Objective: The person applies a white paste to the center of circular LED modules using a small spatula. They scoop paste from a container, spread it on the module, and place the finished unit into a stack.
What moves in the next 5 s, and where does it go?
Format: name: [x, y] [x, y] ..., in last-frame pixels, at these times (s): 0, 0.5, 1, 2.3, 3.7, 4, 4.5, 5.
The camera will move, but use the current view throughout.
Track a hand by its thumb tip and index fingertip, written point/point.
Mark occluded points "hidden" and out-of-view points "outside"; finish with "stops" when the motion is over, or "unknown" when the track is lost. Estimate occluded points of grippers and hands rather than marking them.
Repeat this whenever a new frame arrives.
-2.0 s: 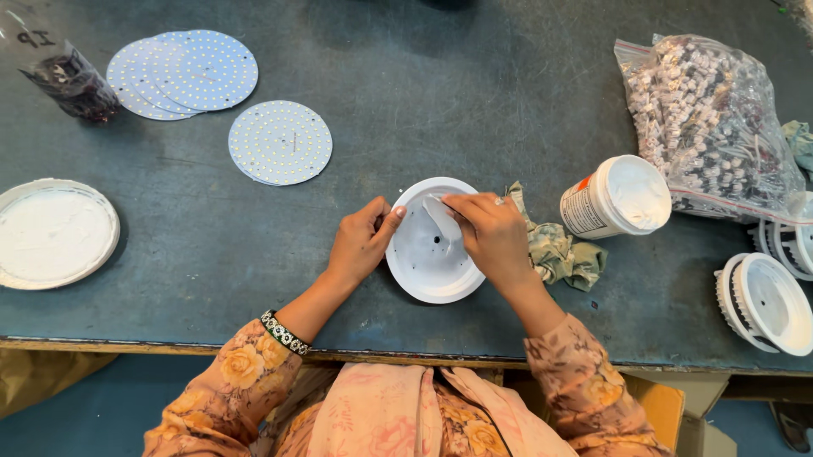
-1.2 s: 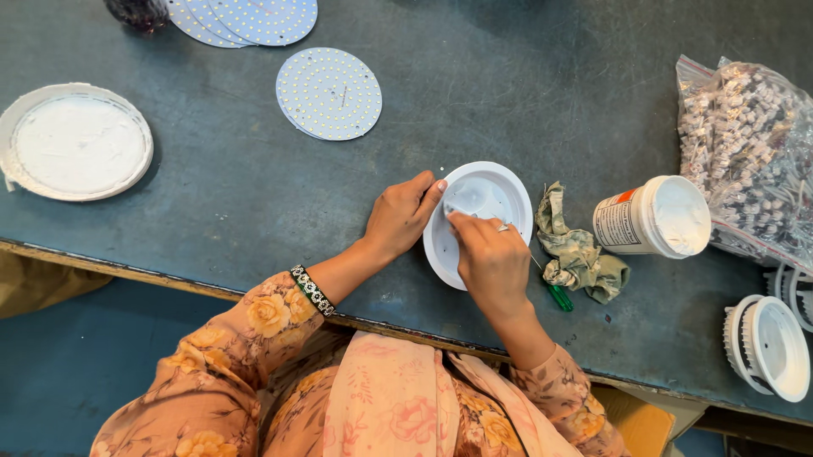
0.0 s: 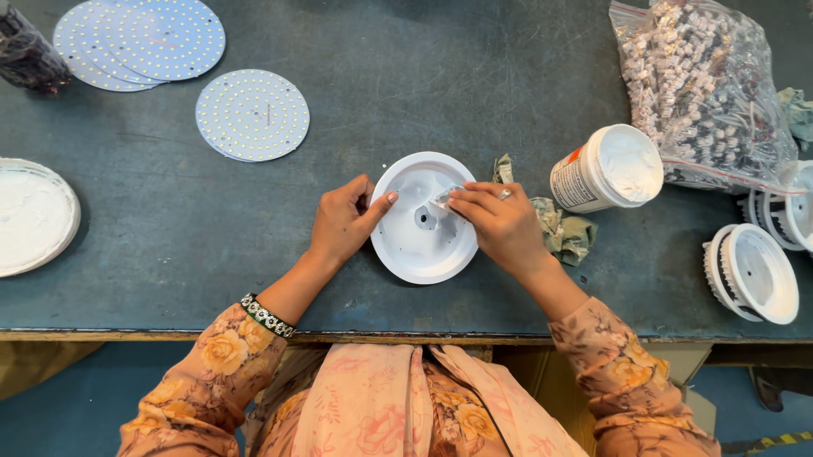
round white lamp housing: [424, 217] [425, 218] [420, 220] [422, 220] [434, 209] [421, 206] [406, 197] [417, 207]
small flat spatula: [447, 201] [437, 253] [424, 192] [427, 255] [477, 198] [458, 186] [487, 160] [507, 209]
left hand: [394, 195]/[369, 211] [389, 192]/[369, 209] [390, 195]/[369, 210] [385, 192]/[368, 209] [386, 187]/[378, 175] [381, 191]/[375, 175] [369, 183]/[367, 170] [319, 143]/[267, 56]
right hand: [466, 213]/[454, 205] [453, 269]/[441, 256] [434, 200]/[427, 189] [444, 271]/[423, 257] [484, 205]/[481, 192] [455, 188]/[455, 183] [492, 157]/[492, 147] [527, 209]/[523, 204]

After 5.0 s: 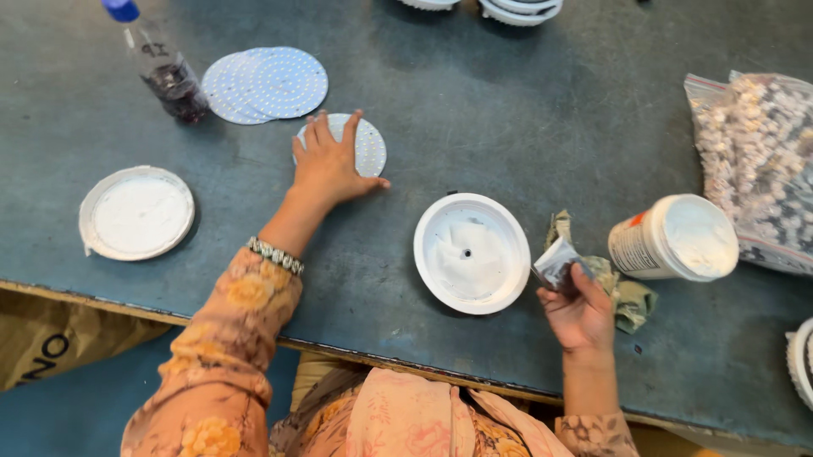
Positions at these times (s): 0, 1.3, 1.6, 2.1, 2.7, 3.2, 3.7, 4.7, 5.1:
small flat spatula: [559, 267] [727, 226] [746, 233] [551, 294] [520, 300] [521, 298] [504, 310] [508, 289] [504, 335]
round LED board with metal back: [342, 149] [331, 205] [423, 241] [493, 256] [478, 267] [474, 273] [475, 264] [472, 272] [464, 263]
left hand: [386, 185]/[354, 110] [315, 197]/[361, 150] [406, 219]/[465, 188] [477, 241]/[499, 196] [461, 291]/[485, 192] [464, 313]/[478, 199] [476, 308]/[464, 196] [469, 311]/[465, 206] [465, 290]/[448, 197]
right hand: [580, 269]/[576, 264] [751, 240]/[742, 223] [757, 241]/[758, 230] [566, 313]/[566, 293] [545, 331]/[542, 310] [546, 323]/[543, 310] [531, 333]/[527, 319] [540, 315]/[532, 298] [534, 354]/[527, 339]

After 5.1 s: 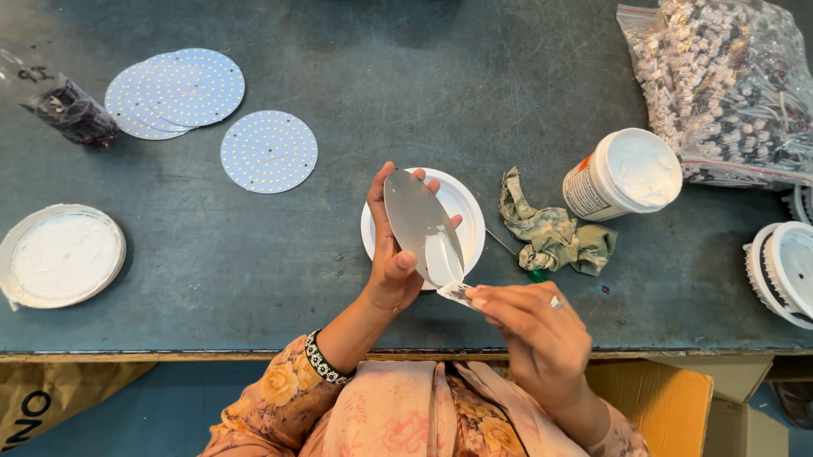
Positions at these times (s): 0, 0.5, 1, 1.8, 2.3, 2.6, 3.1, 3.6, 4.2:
small flat spatula: [460, 294] [459, 286] [493, 221] [478, 248] [441, 244] [434, 279] [429, 271] [449, 251] [450, 285]
round LED board with metal back: [423, 232] [424, 228] [464, 268] [446, 253] [411, 243] [398, 237] [406, 239] [409, 236] [412, 221]
left hand: [412, 257]/[389, 166] [405, 255]/[394, 159] [445, 307]/[462, 193] [412, 260]/[443, 183] [370, 203]/[433, 185] [352, 199]/[403, 186] [365, 202]/[412, 184] [371, 202]/[422, 180] [383, 208]/[394, 167]
right hand: [493, 308]/[481, 294] [498, 298]/[480, 285] [517, 231]/[506, 210] [500, 260]/[488, 243] [471, 260]/[454, 249] [461, 298]/[447, 287] [460, 290]/[443, 279] [478, 263]/[463, 252] [475, 309]/[464, 293]

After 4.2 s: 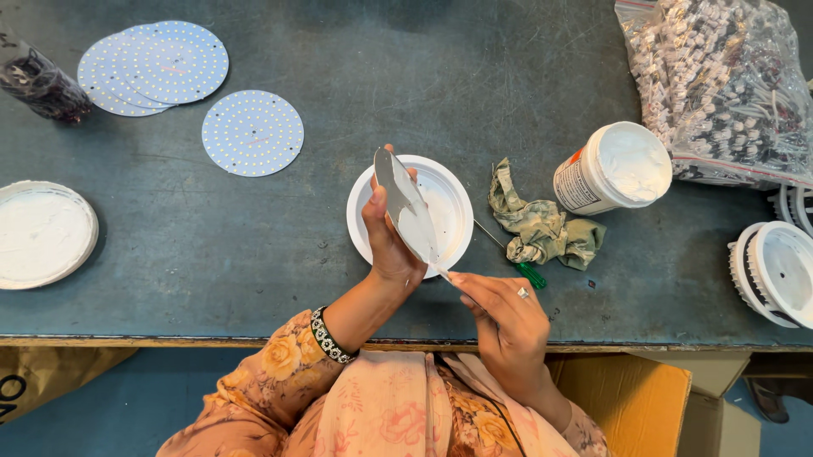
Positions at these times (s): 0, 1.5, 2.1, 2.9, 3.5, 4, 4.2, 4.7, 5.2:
round white lamp housing: [410, 216] [410, 216] [410, 216] [410, 216] [410, 216] [410, 216] [410, 216] [410, 216] [435, 225]
small flat spatula: [445, 273] [481, 208] [463, 230] [437, 268] [433, 278] [437, 281] [520, 260] [540, 263] [542, 279]
round LED board with metal back: [406, 208] [462, 247] [450, 236] [434, 228] [441, 238] [433, 222] [457, 207] [456, 222] [442, 225]
left hand: [377, 194]/[389, 153] [423, 262]/[446, 178] [428, 249]/[431, 172] [392, 220]/[414, 169] [387, 213]/[434, 174] [388, 216]/[411, 161] [460, 242]/[442, 149] [437, 270]/[428, 232] [388, 202]/[375, 201]
right hand: [469, 297]/[458, 280] [487, 216]/[489, 198] [467, 238]/[466, 218] [451, 293]/[445, 276] [461, 298]/[448, 281] [464, 301]/[455, 283] [539, 270]/[538, 253] [567, 267]/[559, 255] [560, 274]/[549, 273]

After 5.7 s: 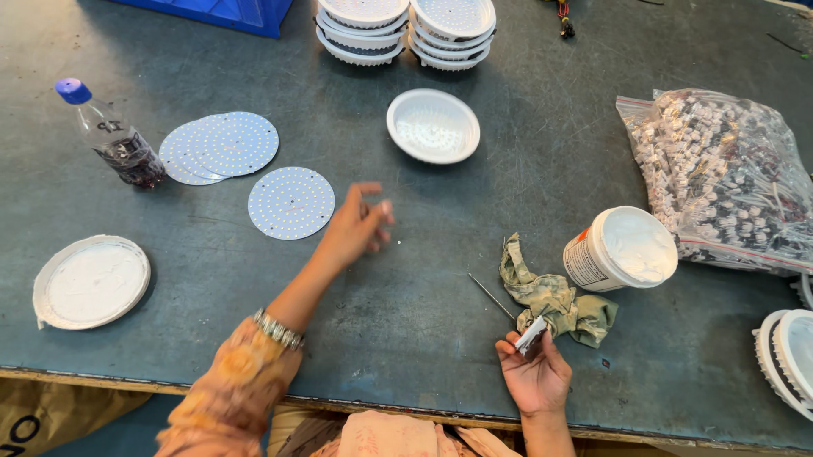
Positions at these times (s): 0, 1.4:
round white lamp housing: [433, 126] [363, 126]
small flat spatula: [532, 338] [454, 278]
round LED board with metal back: [433, 128] [363, 128]
left hand: [387, 203]/[379, 186] [261, 307]/[233, 284]
right hand: [551, 336]/[541, 328] [473, 282]/[466, 280]

